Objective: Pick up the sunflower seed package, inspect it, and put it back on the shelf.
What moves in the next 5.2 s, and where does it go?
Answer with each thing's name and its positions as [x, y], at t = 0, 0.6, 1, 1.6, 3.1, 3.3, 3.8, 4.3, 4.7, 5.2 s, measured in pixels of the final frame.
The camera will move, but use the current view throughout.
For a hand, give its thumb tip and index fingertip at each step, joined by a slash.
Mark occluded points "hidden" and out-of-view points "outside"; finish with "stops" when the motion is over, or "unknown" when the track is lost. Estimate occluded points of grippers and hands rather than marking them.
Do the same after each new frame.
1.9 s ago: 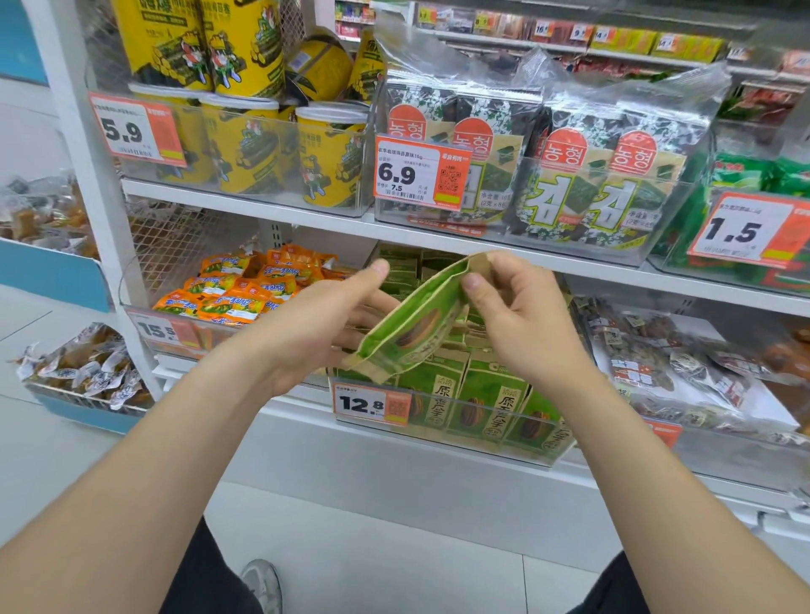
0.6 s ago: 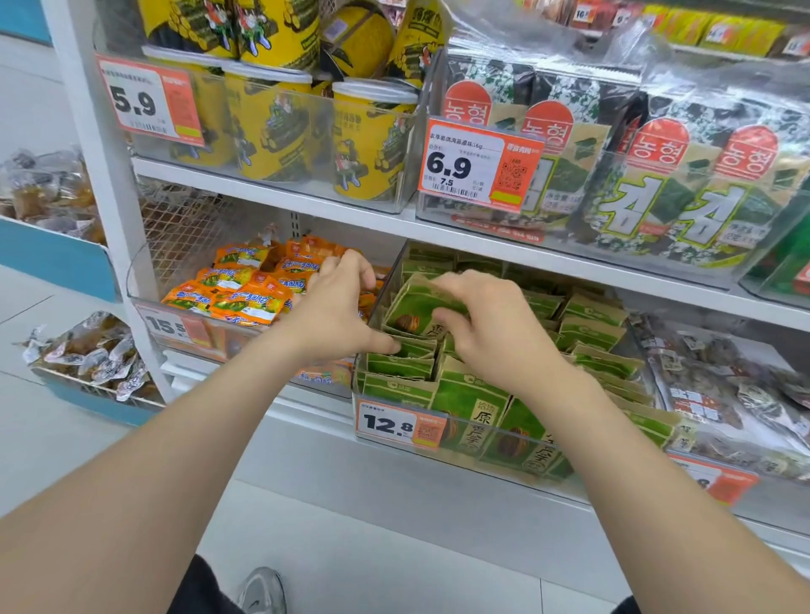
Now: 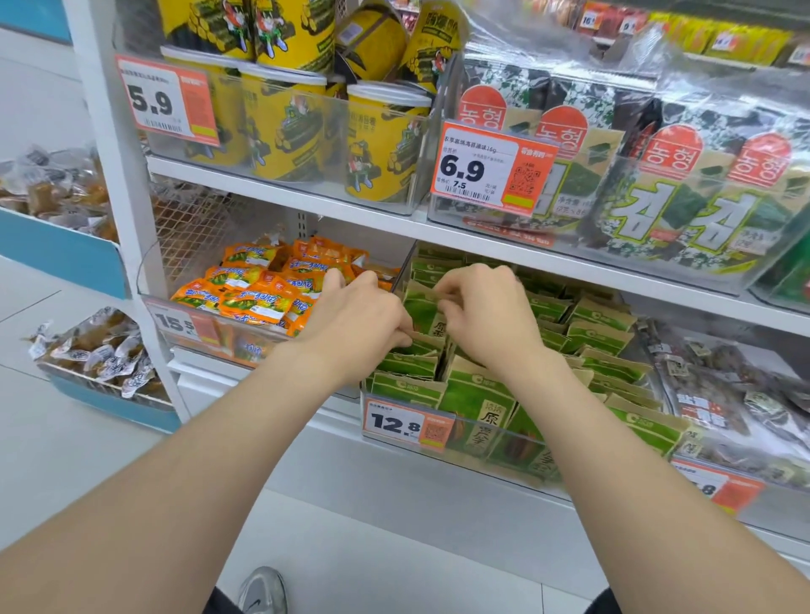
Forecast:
green sunflower seed packet: [423, 313] [413, 323] [415, 333] hidden hidden hidden hidden hidden hidden hidden
green sunflower seed packet: hidden hidden hidden hidden hidden [418, 308] [507, 262] [515, 352] [505, 343] [496, 325]
left hand: [415, 329]/[412, 336] [426, 378]/[402, 361] [406, 375]/[393, 355] [410, 348]/[395, 346] [414, 329]/[400, 357] [414, 334]/[407, 347] [410, 334]/[407, 346] [511, 303]/[514, 305] [555, 265]/[508, 292] [510, 263]/[510, 270]
right hand: [448, 297]/[435, 286] [423, 339]/[421, 312] [435, 324]/[429, 318] [449, 312]/[426, 298] [434, 308]/[423, 300] [447, 298]/[434, 288] [572, 242]/[566, 227] [570, 270]/[568, 281] [544, 277]/[506, 275] [526, 275]/[515, 282]

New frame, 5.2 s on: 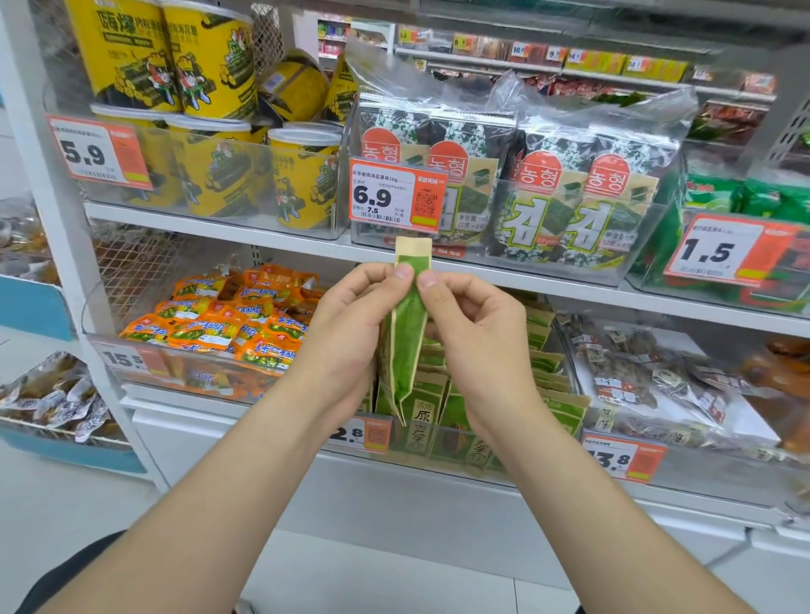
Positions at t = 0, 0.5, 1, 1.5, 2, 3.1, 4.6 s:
green sunflower seed packet: [405, 329] [404, 263] [410, 270] [425, 282] [398, 260] [385, 358] [428, 325]
left hand: [410, 275]/[413, 280] [409, 288]/[399, 276] [402, 321]/[393, 265] [422, 350]/[418, 286] [382, 315]/[368, 259] [392, 276]/[399, 283] [438, 385]/[420, 313]
right hand: [426, 284]/[419, 291] [411, 305]/[422, 328] [430, 294]/[416, 311] [410, 308]/[448, 273] [447, 291]/[428, 289] [394, 326]/[406, 348] [470, 310]/[485, 295]

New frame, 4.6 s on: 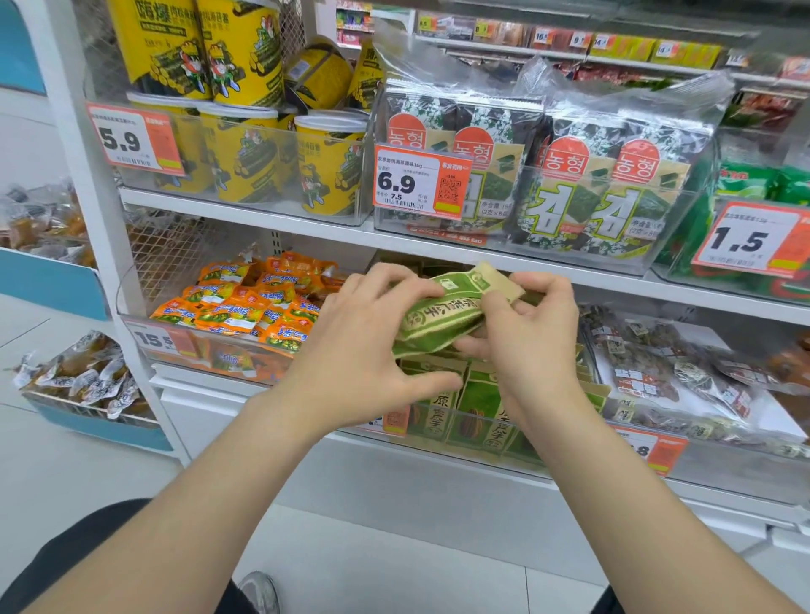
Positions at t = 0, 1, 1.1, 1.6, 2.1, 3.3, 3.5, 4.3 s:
green sunflower seed packet: [449, 310] [410, 288] [408, 289] [402, 290] [369, 310] [366, 312] [376, 319] hidden
left hand: [460, 368]/[442, 298] [357, 317]/[378, 320] [369, 327]/[388, 317] [373, 337]/[386, 326] [371, 345]/[378, 317] [371, 342]/[377, 298] [370, 332]/[358, 285] [375, 312]/[368, 322]
right hand: [491, 297]/[507, 282] [438, 283]/[438, 262] [434, 284]/[430, 262] [432, 283]/[427, 261] [397, 302]/[362, 283] [384, 318]/[377, 314] [406, 306]/[387, 289] [395, 306]/[382, 309]

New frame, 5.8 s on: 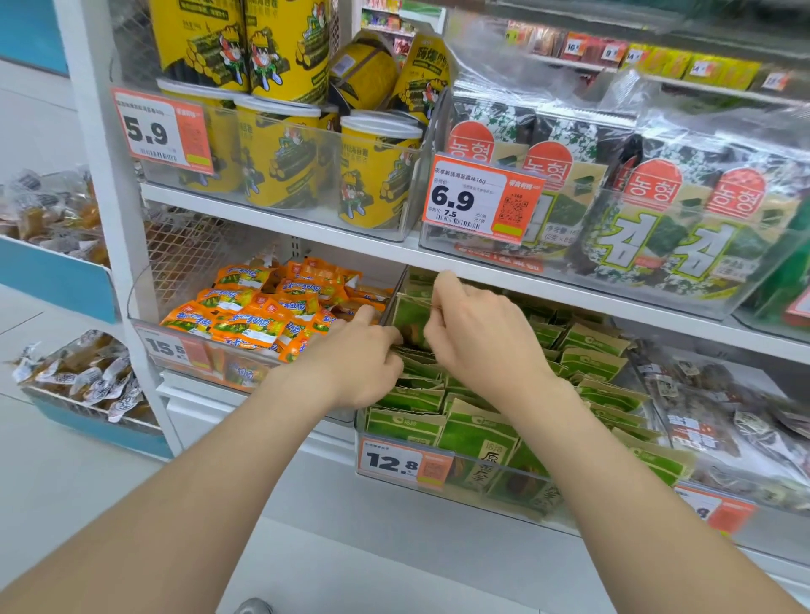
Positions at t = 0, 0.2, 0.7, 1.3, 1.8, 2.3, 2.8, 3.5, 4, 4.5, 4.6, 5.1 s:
green sunflower seed packet: [411, 322] [451, 299] [538, 329] [507, 326] [502, 340] [472, 310] [504, 281] [464, 320] [521, 353] [524, 368] [527, 375] [477, 322]
left hand: [395, 354]/[399, 349] [377, 337]/[392, 337] [559, 334]/[542, 319] [548, 301]/[510, 301] [498, 293]/[501, 319] [452, 261]/[469, 280] [504, 342]/[485, 270] [455, 294]/[426, 259] [477, 296]/[505, 304] [497, 311]/[504, 323] [501, 315]/[509, 327] [441, 271]/[453, 282]
right hand: [436, 311]/[442, 307] [495, 274]/[502, 281] [583, 284]/[587, 293] [554, 291]/[527, 287] [549, 298]/[534, 326] [467, 361]/[487, 341] [509, 325]/[503, 338] [515, 327]/[496, 327] [557, 299]/[544, 304] [536, 301]/[499, 313] [537, 308]/[505, 313] [472, 360]/[510, 346]

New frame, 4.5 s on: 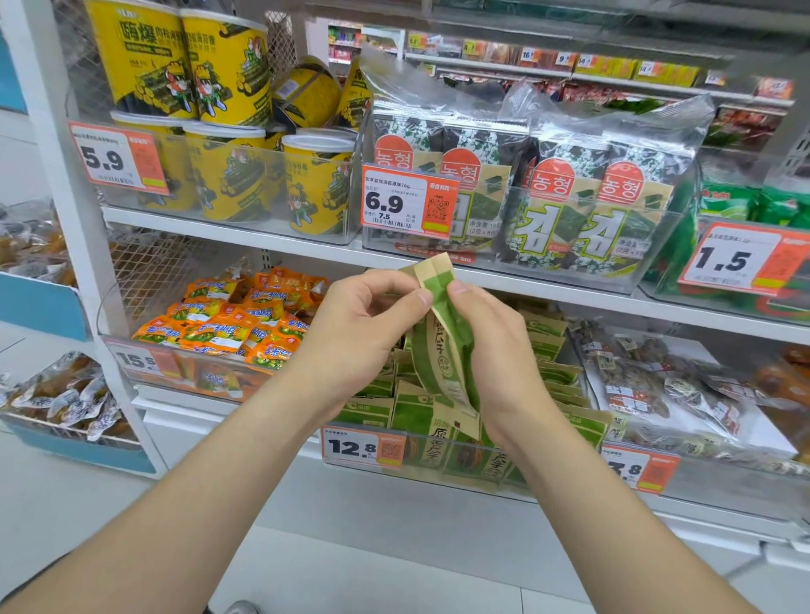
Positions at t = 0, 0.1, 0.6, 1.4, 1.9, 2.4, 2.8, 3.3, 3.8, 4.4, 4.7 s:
green sunflower seed packet: [444, 344] [447, 351] [400, 307] [413, 280] [441, 309] [433, 287] [395, 304] [374, 328] [358, 328] [356, 329] hidden
left hand: [422, 298]/[430, 308] [425, 301]/[433, 311] [372, 266]/[383, 275] [405, 333]/[403, 269] [410, 334]/[440, 281] [341, 310]/[363, 291] [363, 335]/[368, 346] [360, 360]/[367, 312] [365, 359]/[367, 310] [363, 358]/[351, 313] [358, 348]/[356, 344]
right hand: [453, 286]/[424, 300] [454, 292]/[432, 300] [397, 341]/[435, 327] [433, 309]/[418, 324] [415, 320]/[484, 269] [454, 299]/[474, 258] [423, 307]/[415, 281] [393, 321]/[387, 314] [378, 342]/[371, 325] [375, 336]/[371, 330] [392, 325]/[387, 325]

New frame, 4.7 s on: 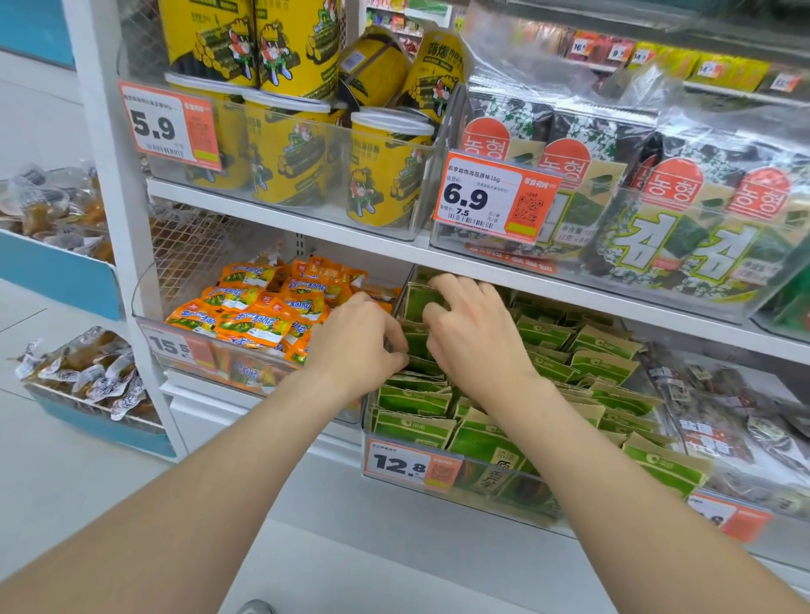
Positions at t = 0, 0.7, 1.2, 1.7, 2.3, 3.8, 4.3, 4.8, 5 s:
green sunflower seed packet: hidden hidden hidden hidden [424, 324] [493, 354] [498, 358] [482, 290] [497, 280]
left hand: [409, 355]/[408, 350] [405, 373]/[410, 355] [405, 337]/[405, 333] [399, 350]/[396, 329] [414, 331]/[424, 352] [538, 276]/[501, 286] [512, 293]/[532, 299] [462, 241]/[468, 258] [527, 317]/[477, 277]
right hand: [449, 333]/[444, 332] [449, 339]/[426, 331] [438, 325]/[409, 309] [440, 316]/[431, 315] [452, 324]/[449, 314] [538, 285]/[508, 279] [549, 286]/[511, 303] [504, 326]/[509, 338] [531, 313]/[515, 328]

